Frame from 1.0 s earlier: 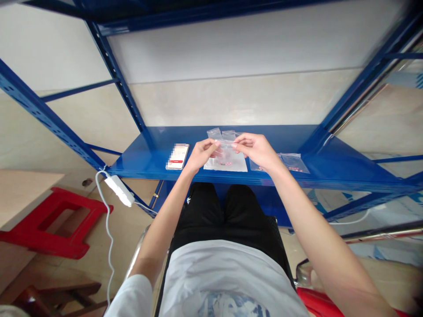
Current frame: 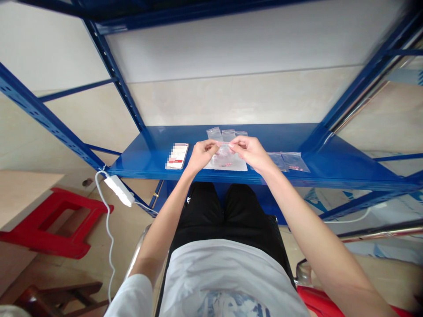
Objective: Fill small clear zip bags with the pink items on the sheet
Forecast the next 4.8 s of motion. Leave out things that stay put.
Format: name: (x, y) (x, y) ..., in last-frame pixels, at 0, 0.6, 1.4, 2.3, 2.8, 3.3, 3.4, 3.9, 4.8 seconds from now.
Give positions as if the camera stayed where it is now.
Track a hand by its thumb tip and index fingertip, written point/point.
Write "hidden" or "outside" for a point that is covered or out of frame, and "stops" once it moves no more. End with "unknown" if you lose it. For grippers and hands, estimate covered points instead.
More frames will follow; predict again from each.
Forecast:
clear zip bag with pink items: (225, 155) (224, 157) (240, 163) (318, 154) (319, 163) (330, 163) (316, 162) stops
left hand: (223, 145)/(222, 148) (224, 147)/(223, 150) (242, 156)/(239, 158) (309, 160)/(304, 143) (305, 169)/(297, 169) (299, 167)/(303, 165) (275, 158)/(279, 156) (212, 138)/(208, 139) (208, 139)/(210, 140)
right hand: (225, 145)/(229, 148) (222, 148)/(228, 151) (239, 153)/(246, 158) (309, 154)/(317, 156) (320, 163)/(318, 157) (318, 156)/(313, 149) (301, 152)/(297, 146) (229, 139)/(225, 134) (215, 136)/(217, 134)

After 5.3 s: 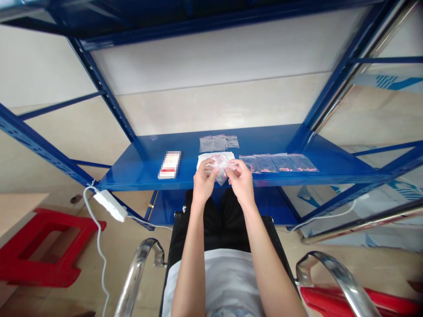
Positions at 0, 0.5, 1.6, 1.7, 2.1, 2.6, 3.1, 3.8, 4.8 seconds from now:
small clear zip bag: (221, 169) (217, 174) (204, 179) (204, 178) (207, 178) (207, 178) (201, 177) (200, 179) (200, 171)
left hand: (218, 169)/(215, 163) (209, 169)/(202, 166) (199, 176)/(194, 164) (207, 181)/(204, 165) (214, 181)/(207, 166) (215, 182)/(206, 169) (208, 178)/(201, 170) (207, 180)/(201, 173) (208, 165)/(204, 159)
right hand: (224, 167)/(227, 164) (226, 171)/(232, 174) (211, 175)/(211, 178) (210, 175)/(209, 179) (212, 176)/(210, 179) (214, 170)/(210, 175) (224, 167)/(222, 167) (208, 167)/(208, 164) (203, 160)/(204, 163)

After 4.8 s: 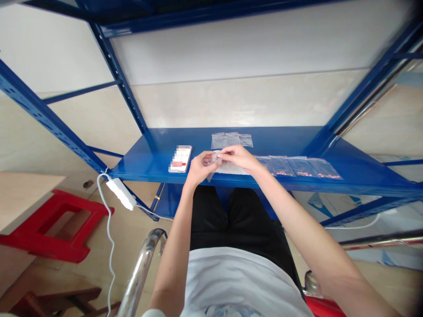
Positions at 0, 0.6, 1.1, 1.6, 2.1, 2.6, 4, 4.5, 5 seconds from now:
left hand: (221, 162)/(216, 155) (217, 161)/(210, 158) (219, 164)/(212, 160) (219, 164)/(213, 159) (219, 163)/(213, 160) (223, 165)/(217, 160) (222, 165)/(217, 160) (226, 166)/(222, 162) (223, 165)/(218, 161)
right hand: (217, 156)/(217, 159) (223, 163)/(221, 164) (221, 159)/(219, 161) (222, 155)/(220, 159) (224, 162)/(222, 163) (219, 157)/(218, 159) (235, 157)/(233, 158) (230, 155)/(228, 158) (232, 160)/(230, 160)

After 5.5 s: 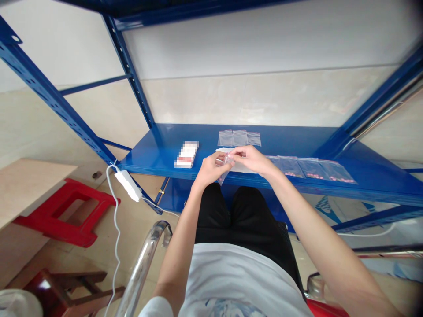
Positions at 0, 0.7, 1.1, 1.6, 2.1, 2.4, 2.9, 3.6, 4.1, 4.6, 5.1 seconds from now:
small clear zip bag: (223, 171) (217, 170) (218, 171) (222, 171) (233, 176) (238, 177) (242, 176) (244, 177) (243, 181) (245, 180) (249, 180)
left hand: (234, 163)/(230, 158) (227, 160)/(222, 156) (229, 165)/(224, 160) (231, 167)/(227, 159) (239, 169)/(236, 157) (237, 163)/(235, 161) (240, 163)/(235, 165) (241, 164)/(238, 166) (245, 169)/(242, 170) (247, 169)/(245, 171) (255, 175)/(250, 170)
right hand: (228, 156)/(229, 160) (238, 159)/(236, 160) (231, 156)/(231, 158) (227, 160)/(227, 165) (239, 167)/(242, 172) (245, 166)/(250, 165) (249, 166)/(249, 169) (245, 167)/(247, 170) (243, 171)/(245, 172) (246, 170)/(246, 173) (256, 167)/(254, 170)

